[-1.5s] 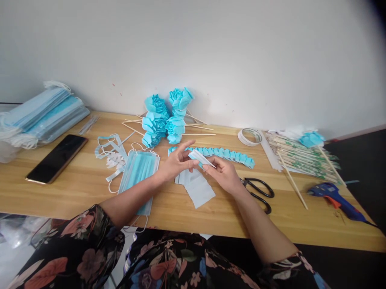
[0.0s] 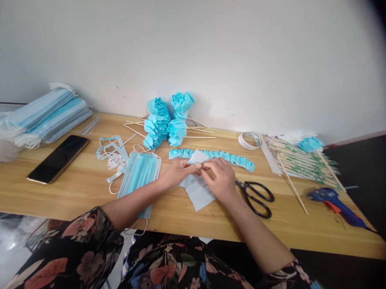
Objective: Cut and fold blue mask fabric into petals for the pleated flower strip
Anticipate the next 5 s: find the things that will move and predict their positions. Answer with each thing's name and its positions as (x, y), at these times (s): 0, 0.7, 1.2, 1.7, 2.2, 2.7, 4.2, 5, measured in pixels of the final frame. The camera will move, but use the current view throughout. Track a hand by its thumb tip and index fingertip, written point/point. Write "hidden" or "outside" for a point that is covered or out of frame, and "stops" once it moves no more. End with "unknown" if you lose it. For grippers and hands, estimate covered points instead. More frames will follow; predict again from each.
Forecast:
small light blue mask fabric piece: (198, 158) (199, 158) (199, 158) (199, 157) (201, 156) (203, 156) (205, 172) (206, 179)
left hand: (202, 167)/(201, 173) (203, 171)/(204, 171) (203, 170)/(203, 172) (201, 161)/(201, 169) (199, 161)/(197, 172) (199, 160)/(198, 169) (207, 171)/(203, 174) (207, 176)/(193, 181)
right hand: (202, 167)/(202, 170) (204, 167)/(201, 165) (205, 166)/(201, 168) (213, 162)/(210, 157) (201, 170)/(200, 162) (206, 166)/(203, 168) stops

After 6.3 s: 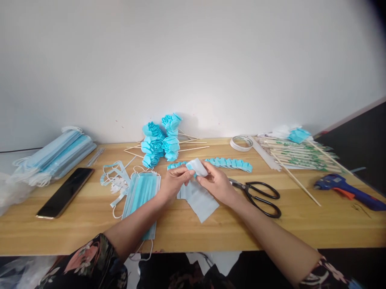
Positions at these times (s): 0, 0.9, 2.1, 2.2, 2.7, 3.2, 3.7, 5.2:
small light blue mask fabric piece: (197, 168) (192, 165) (191, 167) (188, 166) (186, 163) (186, 164) (187, 163) (192, 166)
left hand: (194, 170)/(188, 183) (189, 164)/(192, 166) (192, 166)/(191, 169) (189, 164)/(189, 166) (188, 163)/(187, 167) (187, 163)/(186, 167) (190, 165)/(190, 167) (191, 166)/(190, 171)
right hand: (197, 178)/(194, 164) (203, 173)/(198, 158) (200, 163)/(195, 162) (200, 168)/(192, 159) (195, 174)/(185, 174) (192, 172)/(189, 174) (194, 168)/(195, 170) (192, 172)/(190, 162)

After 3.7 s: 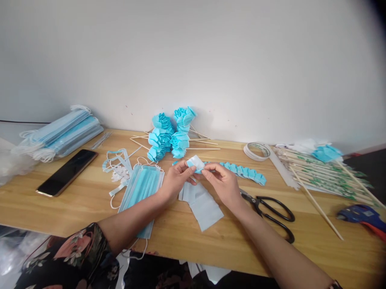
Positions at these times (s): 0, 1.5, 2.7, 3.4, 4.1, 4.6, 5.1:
small light blue mask fabric piece: (195, 164) (201, 169) (197, 173) (195, 174) (195, 173) (204, 169) (204, 170)
left hand: (199, 167)/(198, 169) (200, 168)/(198, 173) (199, 167)/(197, 174) (200, 166)/(196, 174) (200, 168)/(197, 174) (203, 172)/(199, 176) (201, 171)/(199, 177)
right hand: (203, 170)/(203, 173) (200, 174)/(199, 163) (208, 173)/(201, 174) (207, 175)/(199, 175) (201, 173)/(202, 179) (206, 168)/(210, 178) (205, 170)/(211, 178)

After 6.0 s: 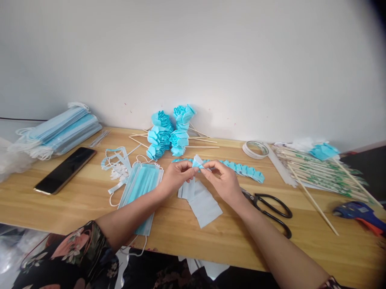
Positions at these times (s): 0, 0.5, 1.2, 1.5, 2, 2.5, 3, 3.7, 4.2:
right hand: (203, 169)/(203, 170) (204, 169)/(202, 171) (204, 169)/(205, 167) (206, 169)/(203, 169) (202, 169)/(201, 160) (206, 165)/(205, 168) (206, 165)/(206, 168) (205, 167)/(206, 170) (202, 169)/(201, 169)

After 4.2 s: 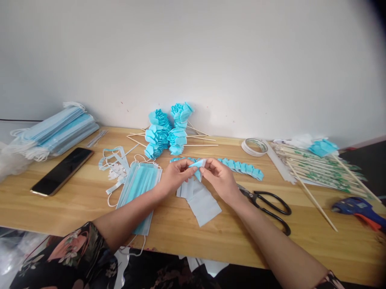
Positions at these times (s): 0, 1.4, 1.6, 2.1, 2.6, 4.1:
small light blue mask fabric piece: (198, 167) (200, 168) (199, 168) (198, 175) (198, 169) (196, 163)
right hand: (201, 168)/(200, 167) (203, 169)/(202, 165) (201, 170)/(204, 172) (206, 176)/(200, 178) (204, 170)/(204, 173) (200, 169)/(199, 162)

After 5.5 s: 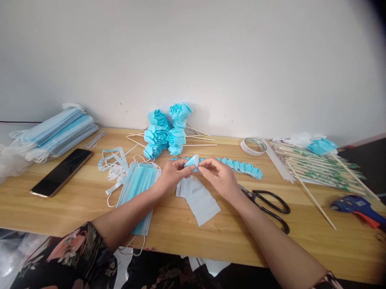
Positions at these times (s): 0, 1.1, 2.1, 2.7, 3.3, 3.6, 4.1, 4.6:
small light blue mask fabric piece: (193, 162) (196, 171) (193, 168) (193, 168) (195, 168) (195, 169) (194, 168) (192, 166)
left hand: (197, 166)/(190, 173) (201, 174)/(193, 179) (199, 169)/(194, 174) (199, 169)/(194, 175) (199, 168)/(195, 176) (200, 167)/(195, 174) (198, 165)/(194, 172) (196, 162)/(191, 171)
right hand: (199, 168)/(200, 169) (201, 168)/(199, 169) (204, 168)/(191, 166) (201, 166)/(195, 165) (200, 168)/(196, 162) (199, 169)/(195, 163) (203, 165)/(196, 161) (198, 171)/(199, 170)

